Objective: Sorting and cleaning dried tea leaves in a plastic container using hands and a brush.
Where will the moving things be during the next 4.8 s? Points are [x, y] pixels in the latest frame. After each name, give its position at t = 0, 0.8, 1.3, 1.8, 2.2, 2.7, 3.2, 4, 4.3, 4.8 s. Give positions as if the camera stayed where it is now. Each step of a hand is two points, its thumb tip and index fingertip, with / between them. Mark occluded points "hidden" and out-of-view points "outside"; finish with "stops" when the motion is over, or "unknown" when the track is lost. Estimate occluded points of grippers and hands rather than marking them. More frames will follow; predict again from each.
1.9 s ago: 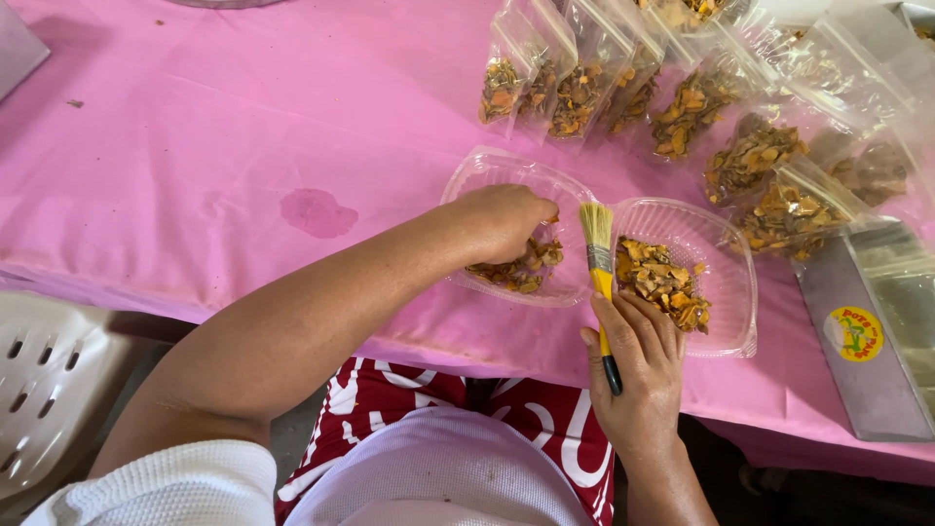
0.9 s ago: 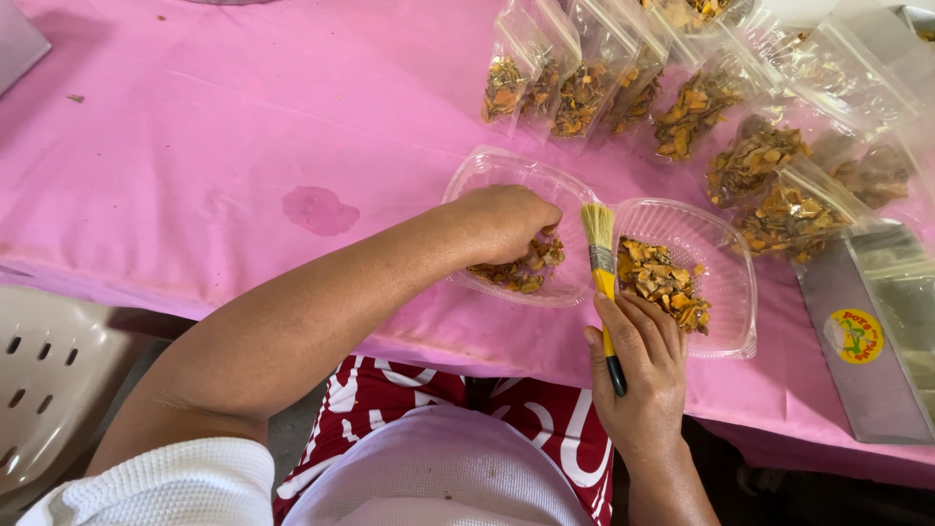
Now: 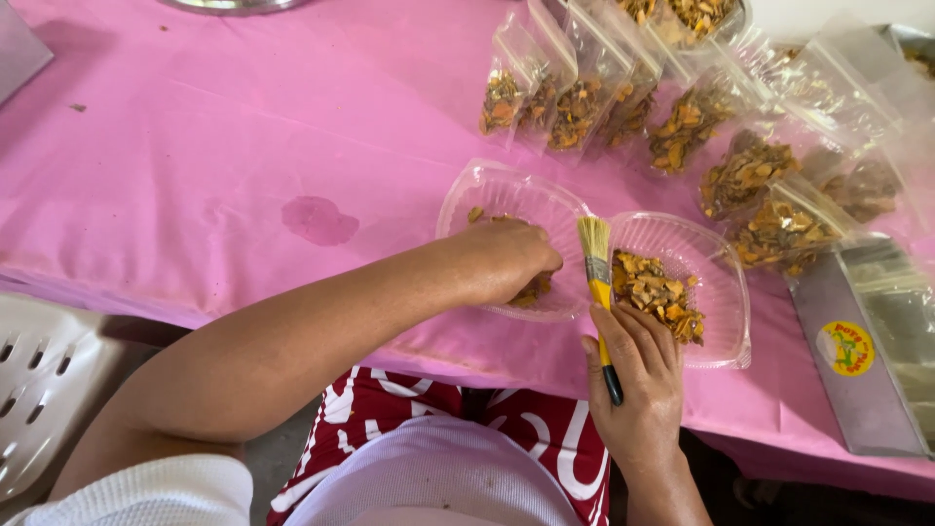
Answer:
yellow-handled paintbrush: [600, 298] [598, 297] [596, 296] [607, 302] [626, 308] [630, 303] [625, 306] [652, 273] [647, 273] [828, 350]
pinch of dried tea leaves: hidden hidden hidden hidden [529, 233] [536, 226] [525, 227] [537, 216] [532, 214] [585, 214]
left hand: [514, 280]/[523, 292] [500, 283]/[506, 294] [513, 269]/[504, 262] [508, 258]/[503, 263] [529, 259]/[544, 241] [536, 241]/[545, 223] [506, 245]/[545, 233] [536, 233]/[546, 209] [533, 227]/[543, 205] [591, 233]/[602, 225]
right hand: [588, 341]/[593, 312] [584, 339]/[591, 309] [583, 338]/[588, 307] [596, 345]/[605, 312] [647, 362]/[650, 322] [687, 317]/[660, 300] [659, 311]/[641, 296] [685, 304]/[663, 288] [688, 298]/[666, 280] [904, 419]/[870, 366]

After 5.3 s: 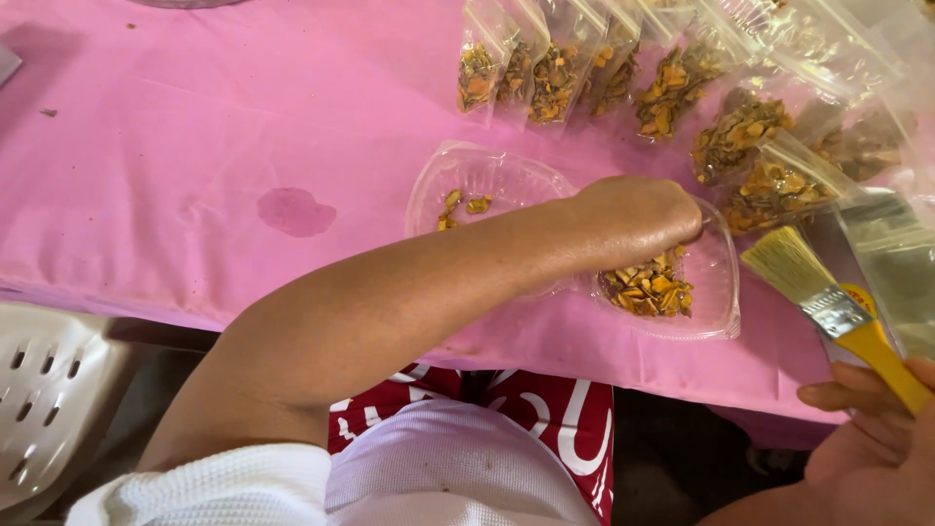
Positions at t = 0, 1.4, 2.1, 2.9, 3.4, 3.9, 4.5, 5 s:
yellow-handled paintbrush: [862, 336] [576, 249] [574, 242] [574, 241] [574, 243] [578, 242] [577, 241] [602, 250]
left hand: [645, 246]/[642, 257] [482, 237]/[493, 219] [484, 220]/[482, 225] [493, 263]/[515, 273] [473, 258]/[505, 271] [469, 262]/[499, 264] [468, 256]/[493, 259] [474, 236]/[480, 246]
right hand: outside/[901, 351] [564, 300]/[562, 270] [575, 276]/[561, 272] [576, 271]/[565, 272] [576, 272]/[567, 273] [578, 270]/[570, 271] [579, 271]/[567, 271] [590, 297]/[597, 258]

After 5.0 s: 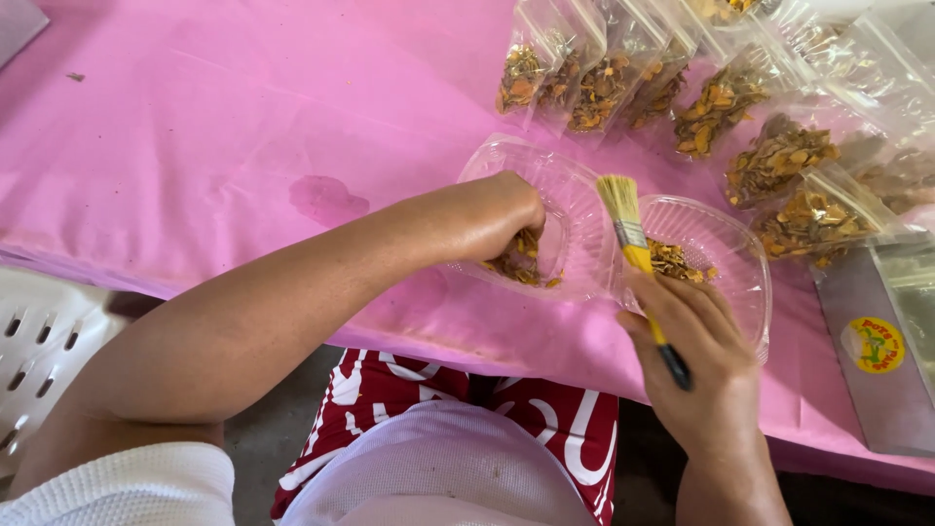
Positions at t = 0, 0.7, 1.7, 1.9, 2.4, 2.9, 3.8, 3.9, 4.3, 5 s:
yellow-handled paintbrush: [640, 270] [674, 285] [667, 286] [632, 280] [661, 294] [660, 264] [805, 275] [859, 297] [903, 343] [588, 268]
pinch of dried tea leaves: [526, 238] [556, 214] [545, 204] [545, 200] [548, 204] [553, 193] [609, 209] [661, 205] [705, 274] hidden
left hand: [502, 243]/[509, 254] [553, 220]/[567, 202] [544, 219]/[563, 199] [549, 218]/[568, 217] [550, 216]/[566, 193] [549, 209]/[564, 186] [608, 228]/[626, 204] [656, 225]/[671, 220] [667, 258]/[667, 273] [499, 252]/[526, 263]
right hand: [623, 316]/[634, 278] [721, 293]/[689, 273] [703, 287]/[681, 271] [666, 299]/[651, 273] [702, 298]/[678, 281] [702, 270]/[673, 256] [858, 293]/[827, 279] [922, 324]/[880, 305] outside [576, 315]/[577, 281]

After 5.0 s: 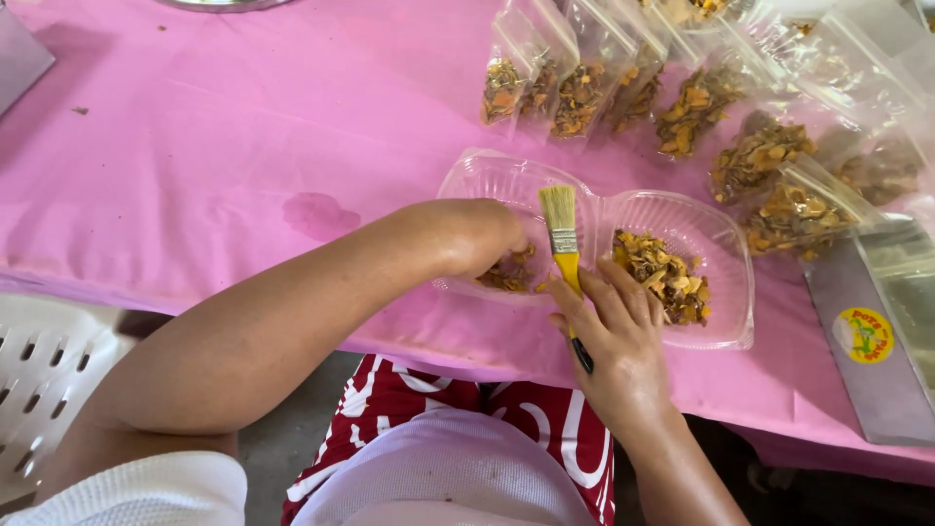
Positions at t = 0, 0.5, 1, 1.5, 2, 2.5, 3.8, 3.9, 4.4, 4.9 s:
yellow-handled paintbrush: [568, 270] [570, 268] [571, 265] [568, 267] [576, 270] [627, 277] [642, 256] [635, 265] [680, 275] [878, 339]
pinch of dried tea leaves: hidden hidden hidden hidden hidden [518, 230] [533, 214] [525, 223] [529, 208] [685, 267]
left hand: [482, 259]/[511, 269] [490, 271]/[532, 256] [507, 265]/[524, 269] [463, 277]/[507, 304] [466, 278]/[468, 277] [511, 252]/[528, 237] [531, 216]/[543, 199] [525, 216]/[541, 198] [527, 211]/[539, 195] [661, 260]/[664, 281]
right hand: [559, 316]/[558, 283] [559, 305]/[555, 281] [552, 300]/[554, 276] [557, 303]/[556, 282] [562, 309]/[562, 282] [630, 315]/[633, 283] [669, 266]/[654, 248] [664, 275]/[645, 257] [708, 289]/[694, 270] outside/[906, 345]

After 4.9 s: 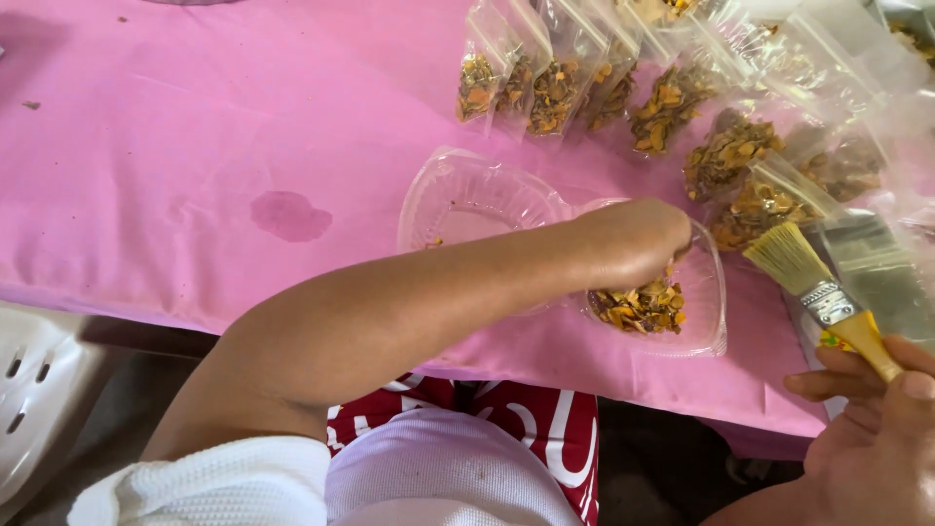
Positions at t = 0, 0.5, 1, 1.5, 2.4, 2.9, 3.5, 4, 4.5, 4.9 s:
yellow-handled paintbrush: [858, 332] [783, 318] [548, 276] [557, 271] [516, 287] [630, 274] [603, 267] [599, 262] stops
clear plastic clamshell container: [570, 253] [570, 253] [570, 253] [582, 255] [595, 258] stops
left hand: [647, 257]/[650, 278] [643, 258]/[650, 279] [449, 254]/[486, 271] [436, 214]/[457, 167] [448, 209]/[462, 169] [465, 207]/[475, 175] [516, 284]/[518, 290] [517, 289]/[518, 295] [499, 294]/[507, 316] [493, 291]/[505, 320]
right hand: [922, 376]/[884, 337] [818, 340]/[800, 317] [556, 322]/[542, 287] [555, 305]/[541, 260] [562, 312]/[496, 296] [647, 316]/[594, 270] [593, 314]/[586, 274] [585, 308]/[581, 266] [606, 326]/[579, 266] [598, 319]/[576, 262]

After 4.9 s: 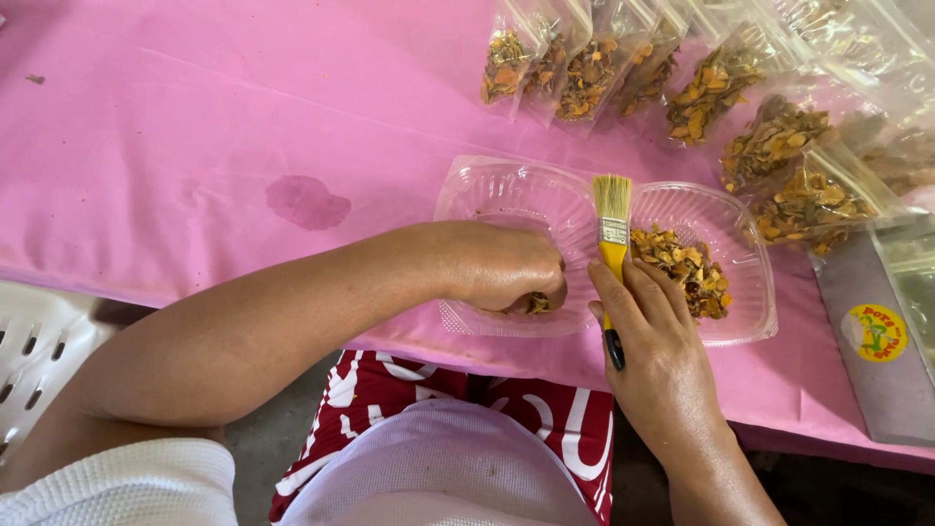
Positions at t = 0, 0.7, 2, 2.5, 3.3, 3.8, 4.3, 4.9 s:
yellow-handled paintbrush: [614, 263] [627, 269] [875, 350] [877, 366] [614, 288] [610, 286] [603, 283] [599, 282]
pinch of dried tea leaves: [536, 302] [534, 260] [610, 204] hidden hidden hidden hidden hidden
left hand: [508, 289]/[520, 319] [520, 275]/[540, 281] [614, 219]/[621, 212] [649, 249]/[655, 268] [514, 274]/[527, 284] [518, 310]/[544, 303] [500, 295]/[516, 301] [496, 281]/[494, 298]
right hand: [617, 321]/[597, 262] [611, 308]/[611, 272] outside/[912, 356] outside/[904, 372] [613, 304]/[605, 286] [605, 304]/[600, 286] [595, 302]/[591, 287] [589, 301]/[585, 285]

